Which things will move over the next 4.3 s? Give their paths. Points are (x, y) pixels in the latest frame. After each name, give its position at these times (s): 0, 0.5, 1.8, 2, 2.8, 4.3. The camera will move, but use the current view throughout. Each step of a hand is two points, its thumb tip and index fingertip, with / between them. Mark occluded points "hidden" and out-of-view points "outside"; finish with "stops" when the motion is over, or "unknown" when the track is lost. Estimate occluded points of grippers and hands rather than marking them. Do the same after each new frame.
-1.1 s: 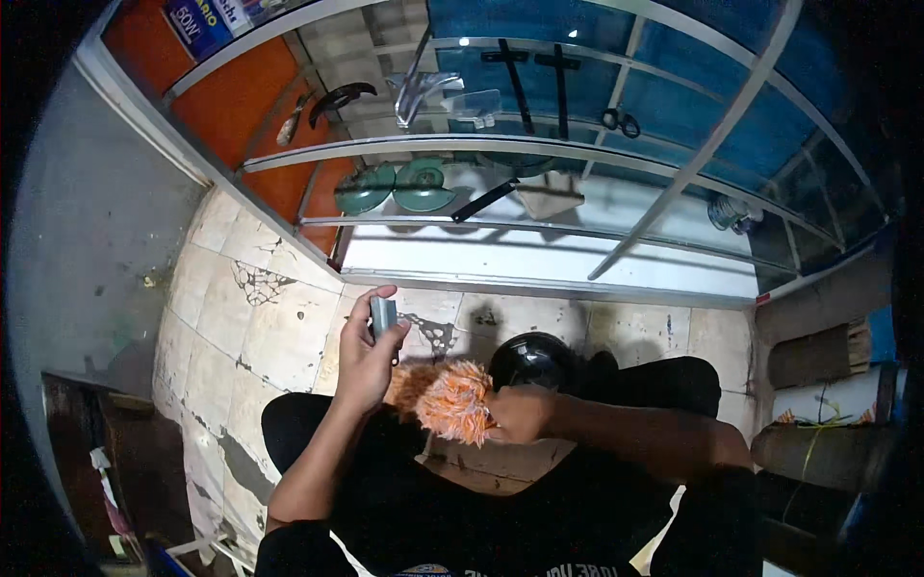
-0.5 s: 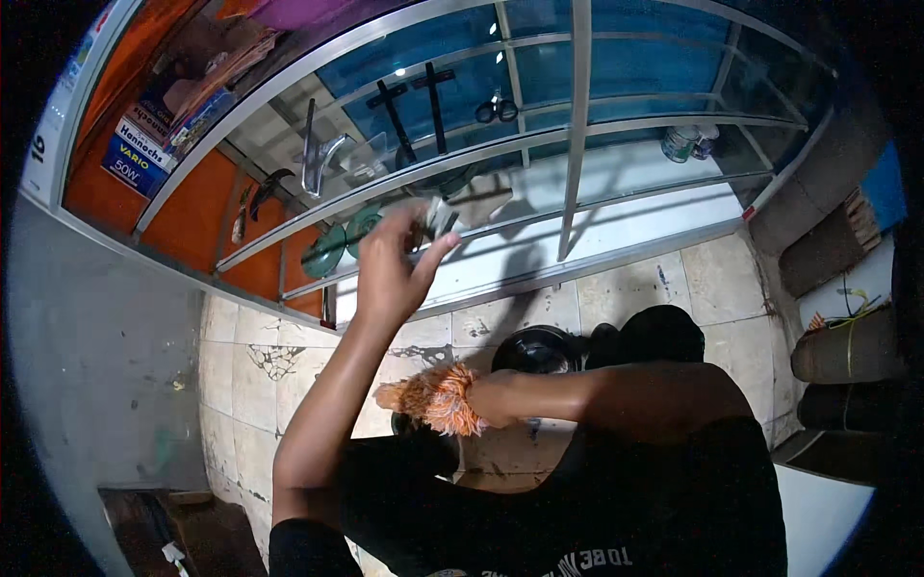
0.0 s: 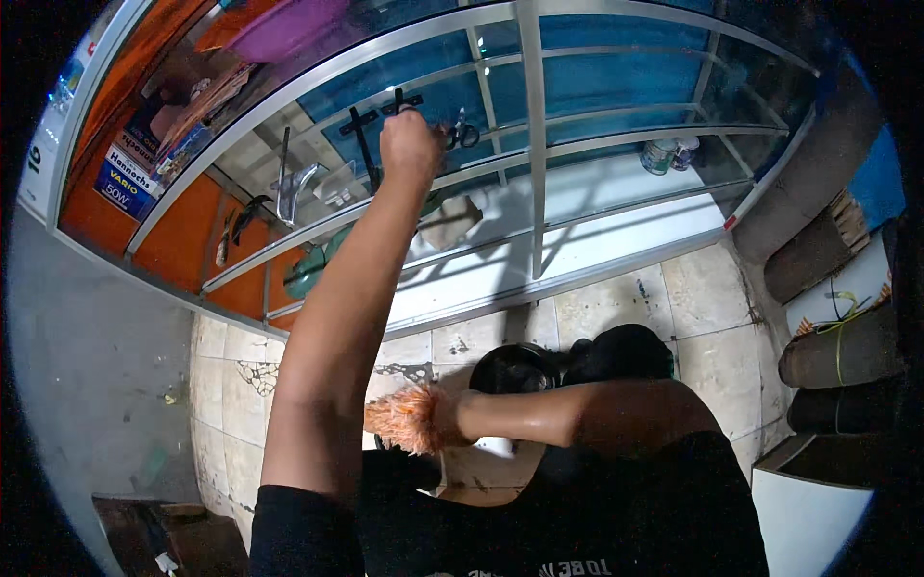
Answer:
orange and white fluffy duster: (404, 418) (405, 418) (421, 431) (440, 453) (492, 477) (308, 364)
small silver metal buckle: (416, 182) (430, 131) stops
left hand: (450, 127)/(412, 128) (425, 183)/(411, 179) (425, 321)/(422, 310) (476, 385)/(477, 375) (502, 396)/(489, 389) (315, 410)/(308, 394)
right hand: (387, 430)/(363, 417) (406, 428)/(375, 417) (427, 448)/(423, 442) (479, 465)/(485, 462) (525, 488)/(527, 486) (410, 411)/(412, 402)

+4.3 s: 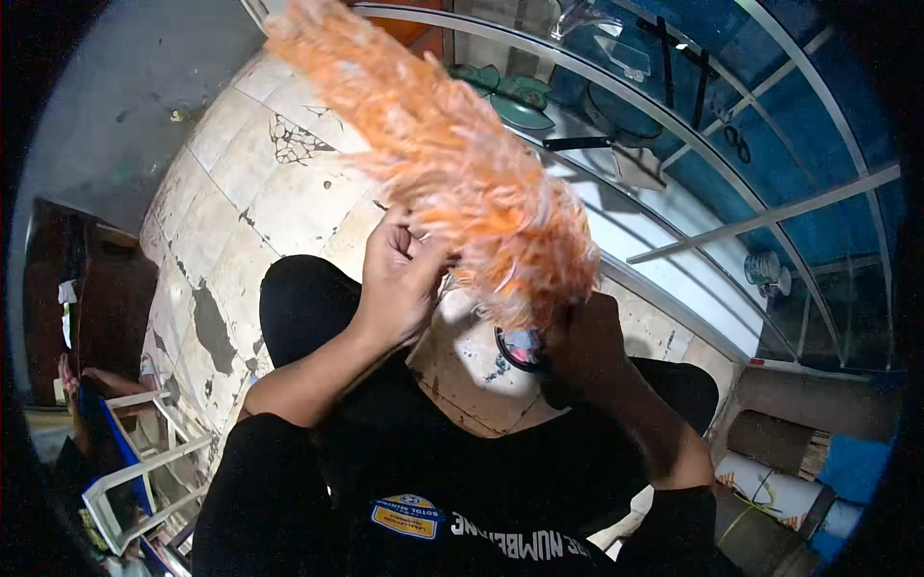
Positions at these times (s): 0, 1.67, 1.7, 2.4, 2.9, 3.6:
orange and white fluffy duster: (455, 173) (557, 173) (557, 172) (455, 190) (515, 188) (495, 297)
square silver metal buckle with slot: hidden (400, 172) (397, 174) (401, 245) (448, 248) (685, 163)
left hand: (453, 238)/(446, 209) (364, 173)/(405, 145) (351, 169)/(400, 141) (344, 198)/(420, 172) (460, 275)/(476, 230) (696, 181)/(700, 149)
right hand: (544, 313)/(544, 304) (576, 320)/(579, 311) (579, 318)/(582, 309) (551, 322)/(551, 315) (567, 290)/(573, 272) (544, 324)/(541, 321)

